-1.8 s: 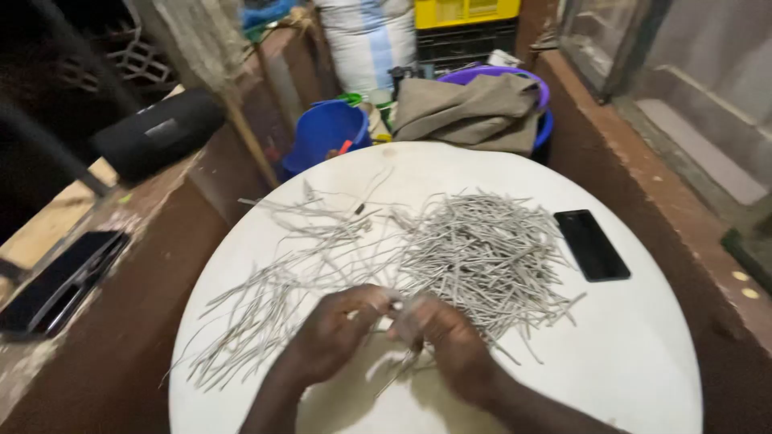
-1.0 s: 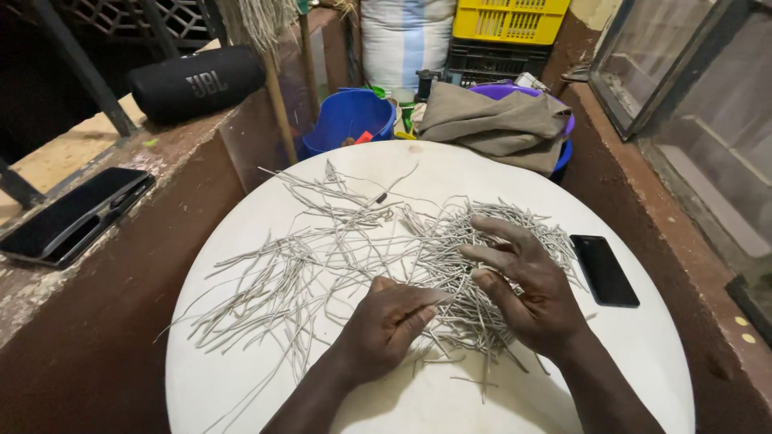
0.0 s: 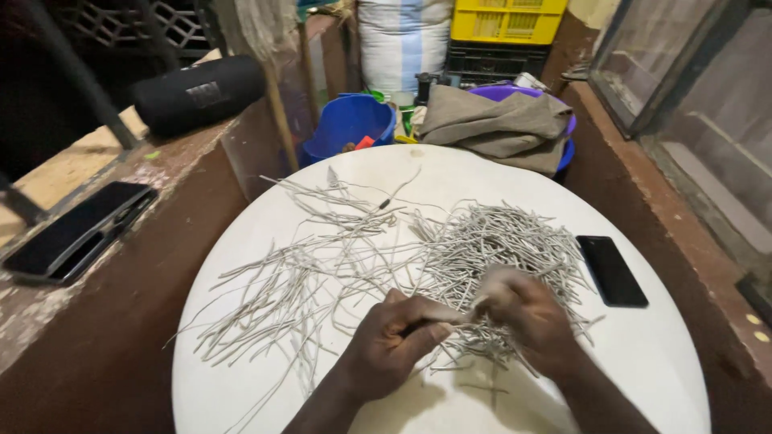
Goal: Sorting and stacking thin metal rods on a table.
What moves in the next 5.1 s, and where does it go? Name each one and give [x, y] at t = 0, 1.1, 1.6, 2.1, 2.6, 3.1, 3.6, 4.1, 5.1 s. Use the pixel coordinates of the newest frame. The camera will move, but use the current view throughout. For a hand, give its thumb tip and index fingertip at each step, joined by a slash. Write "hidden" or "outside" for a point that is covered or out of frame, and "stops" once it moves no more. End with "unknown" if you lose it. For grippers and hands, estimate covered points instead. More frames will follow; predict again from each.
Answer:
short thin grey metal rod: [466, 319] [471, 326] [473, 333] [444, 319] [466, 314] [464, 313] [447, 318] [455, 319] [434, 316]
left hand: [449, 327]/[463, 321] [447, 332]/[459, 328] [449, 336]/[465, 335] [443, 332]/[455, 321] [443, 320]/[460, 313] [436, 323]/[454, 317] [440, 331]/[459, 317] [447, 329]/[464, 320] [430, 322]/[434, 315]
right hand: [490, 292]/[477, 312] [495, 293]/[499, 325] [493, 310]/[503, 338] [454, 295]/[447, 324] [485, 276]/[476, 309] [478, 283]/[489, 319] [467, 284]/[460, 318] [462, 293]/[467, 319] [557, 243]/[564, 232]

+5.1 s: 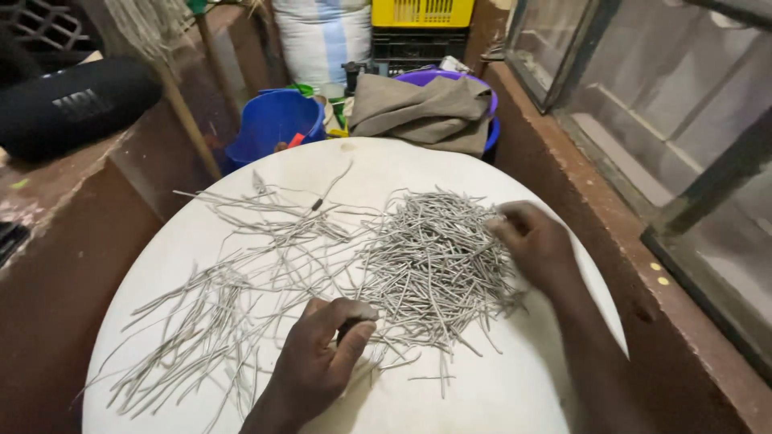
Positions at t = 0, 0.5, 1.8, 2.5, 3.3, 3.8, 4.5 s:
short thin grey metal rod: [374, 321] [384, 326] [385, 321] [376, 317] [360, 313] [367, 301] [354, 322]
left hand: [370, 329]/[374, 320] [377, 333]/[380, 329] [364, 330]/[376, 322] [365, 332]/[366, 327] [346, 325]/[346, 311] [346, 318]/[347, 303] [355, 334]/[359, 313]
right hand: [488, 225]/[494, 214] [517, 241]/[543, 213] [407, 291]/[409, 301] [394, 272]/[390, 306] [380, 285]/[373, 324] [402, 280]/[397, 310] [349, 304]/[346, 342]

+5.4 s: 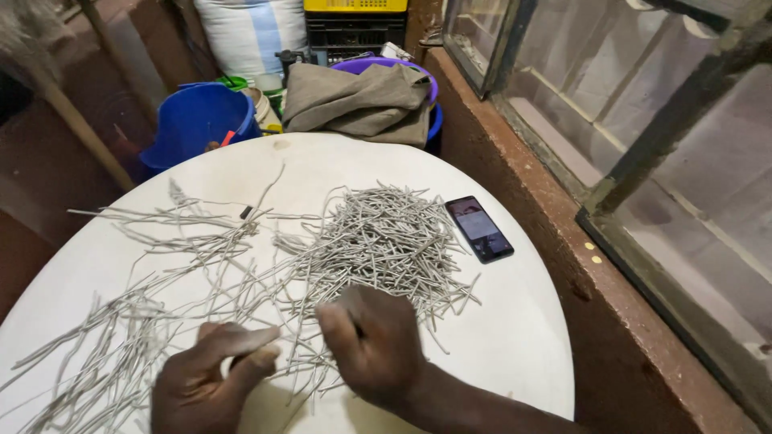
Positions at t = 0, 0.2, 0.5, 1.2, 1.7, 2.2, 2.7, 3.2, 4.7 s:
short thin grey metal rod: [299, 335] [292, 344] [304, 329] [243, 353] [299, 361] [295, 369] [293, 352] hidden hidden
long bent grey metal wire: hidden hidden hidden hidden hidden [393, 292] [386, 263] [362, 299] [474, 80]
left hand: [276, 352]/[274, 330] [293, 362]/[291, 345] [287, 352]/[286, 336] [217, 354]/[237, 355] [276, 364]/[280, 373] [298, 352]/[303, 359] [279, 329]/[288, 325] [295, 334]/[275, 300] [240, 282]/[224, 261]
right hand: [325, 307]/[347, 341] [281, 325]/[288, 377] [324, 305]/[345, 330] [351, 263]/[346, 258] [375, 242]/[372, 237] [396, 285]/[363, 275] [378, 263]/[361, 249] [351, 281]/[345, 285] [453, 211]/[455, 171]

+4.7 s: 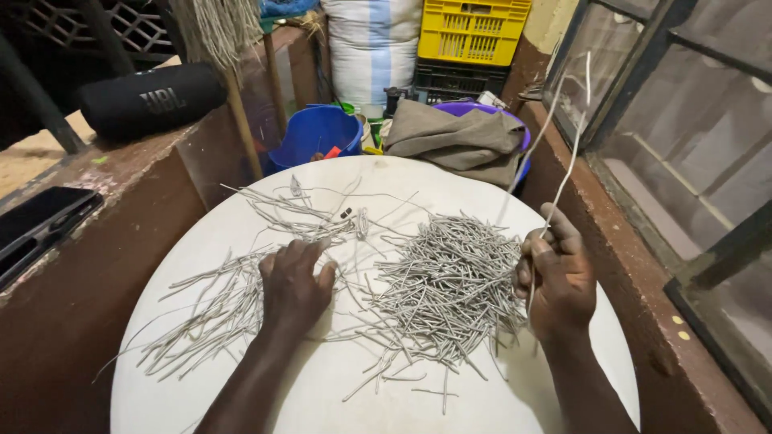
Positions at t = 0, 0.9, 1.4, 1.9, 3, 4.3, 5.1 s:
long bent grey metal wire: [579, 133] [535, 210] [548, 198] [551, 261] [462, 219] [471, 236] [523, 296]
left hand: [334, 267]/[326, 247] [392, 272]/[385, 256] [409, 306]/[426, 316] [346, 279]/[351, 274] [350, 278]/[355, 285] [338, 280]/[368, 270] [351, 297]/[360, 287]
right hand: [537, 242]/[545, 209] [482, 274]/[489, 264] [437, 289]/[447, 281] [493, 327]/[499, 312] [427, 294]/[423, 319] [401, 305]/[401, 334] [414, 308]/[457, 329]

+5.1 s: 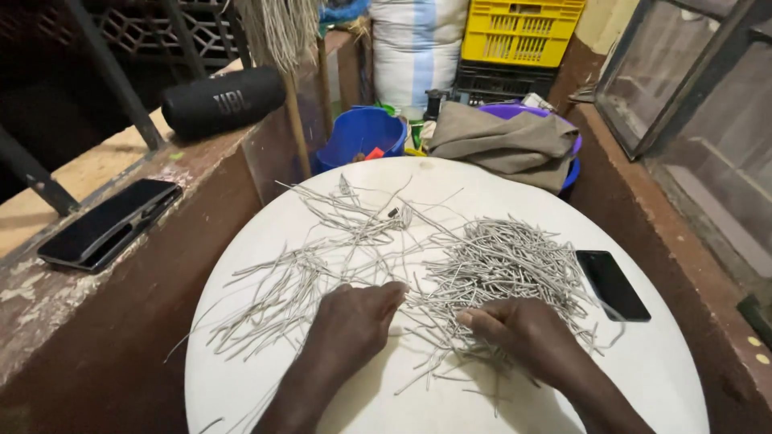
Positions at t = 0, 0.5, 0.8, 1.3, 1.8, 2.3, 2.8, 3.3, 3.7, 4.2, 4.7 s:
long bent grey metal wire: [579, 307] [599, 319] [479, 307] [491, 307] [475, 267] [442, 298] [495, 319] [498, 272] [471, 243] [499, 240] [513, 243]
left hand: [400, 298]/[408, 288] [395, 311]/[404, 302] [389, 284]/[407, 277] [373, 305]/[395, 290] [422, 300]/[427, 297] [402, 333]/[417, 321] [400, 322]/[410, 320] [412, 309]/[414, 311] [388, 290]/[390, 289] [376, 283]/[400, 285] [402, 301]/[408, 285]
right hand: [461, 312]/[506, 337] [466, 313]/[492, 338] [446, 317]/[444, 331] [458, 309]/[466, 332] [452, 315]/[442, 330] [461, 341]/[443, 310] [487, 343]/[488, 321] [488, 343]/[480, 350] [444, 334]/[442, 334] [478, 329]/[466, 318] [488, 312]/[479, 302]

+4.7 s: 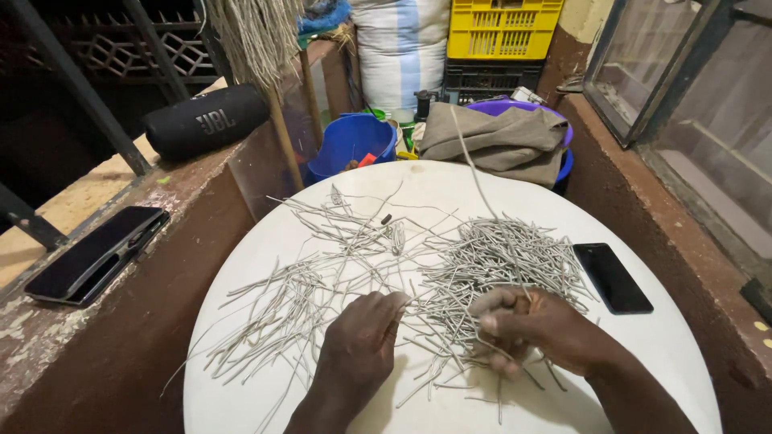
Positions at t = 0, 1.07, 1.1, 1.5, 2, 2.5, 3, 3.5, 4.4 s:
long bent grey metal wire: [507, 247] [542, 243] [545, 242] [540, 249] [538, 331] [590, 322] [541, 316] [502, 323] [487, 305]
left hand: [398, 313]/[403, 296] [415, 314]/[444, 301] [424, 319]/[450, 307] [451, 326]/[467, 319] [460, 317]/[464, 313] [450, 351]/[443, 357] [466, 335]/[461, 333] [457, 333]/[460, 329] [447, 310]/[462, 310]
right hand: [486, 319]/[477, 309] [486, 330]/[482, 337] [485, 327]/[483, 340] [480, 316]/[497, 348] [474, 319]/[462, 341] [472, 341]/[512, 358] [469, 328]/[476, 353] [463, 325]/[474, 353] [490, 316]/[485, 329]

